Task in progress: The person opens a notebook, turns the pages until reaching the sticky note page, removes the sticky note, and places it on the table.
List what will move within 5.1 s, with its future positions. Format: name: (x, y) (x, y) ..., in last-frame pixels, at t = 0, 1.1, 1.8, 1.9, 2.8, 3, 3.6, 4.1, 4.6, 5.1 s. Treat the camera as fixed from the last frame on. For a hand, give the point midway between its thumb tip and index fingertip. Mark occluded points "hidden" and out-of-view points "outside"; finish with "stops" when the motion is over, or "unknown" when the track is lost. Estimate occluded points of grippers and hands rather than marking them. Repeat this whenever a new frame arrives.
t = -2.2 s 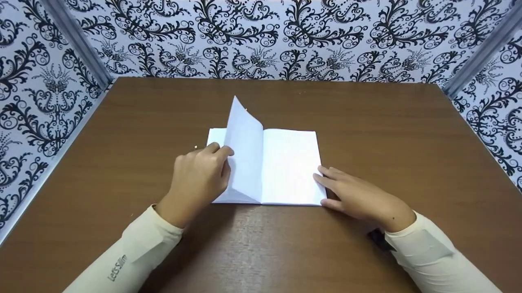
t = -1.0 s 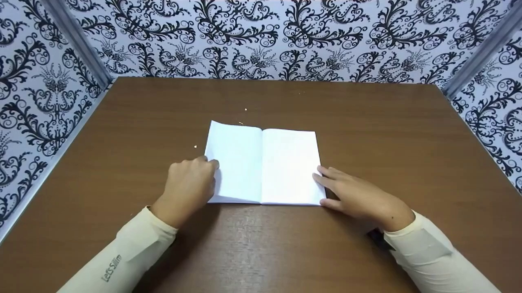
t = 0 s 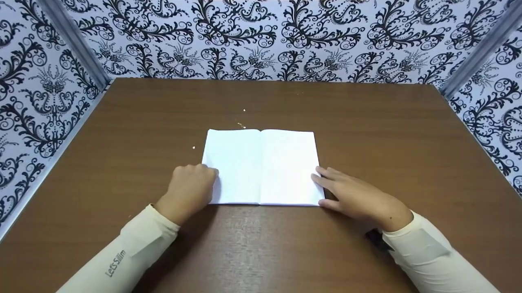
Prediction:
left hand: (208, 182) (252, 178) (286, 196) (286, 196) (282, 191) (281, 191) (273, 194) (278, 191) (279, 183) (276, 168)

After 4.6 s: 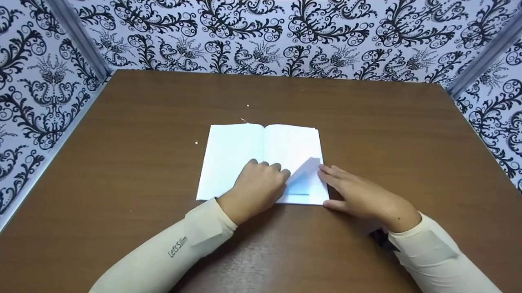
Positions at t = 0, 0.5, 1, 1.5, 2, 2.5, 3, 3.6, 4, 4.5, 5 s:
blue sticky note: (298, 187) (298, 187) (298, 187) (298, 187) (298, 187) (298, 187) (298, 187) (298, 187) (298, 187) (283, 176) (282, 174)
left hand: (284, 181) (281, 166) (235, 160) (207, 173) (198, 185) (202, 188) (219, 170) (268, 172) (265, 179) stops

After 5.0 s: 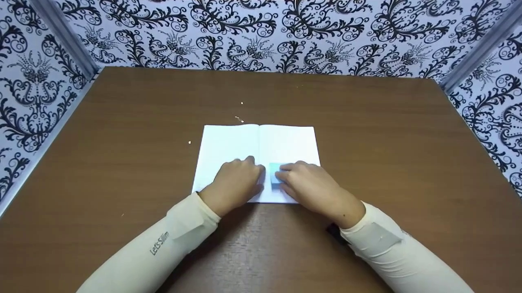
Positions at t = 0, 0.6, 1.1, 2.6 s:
blue sticky note: (279, 176) (280, 166) (295, 154) (330, 152)
right hand: (282, 184) (287, 169) (305, 153) (339, 156)

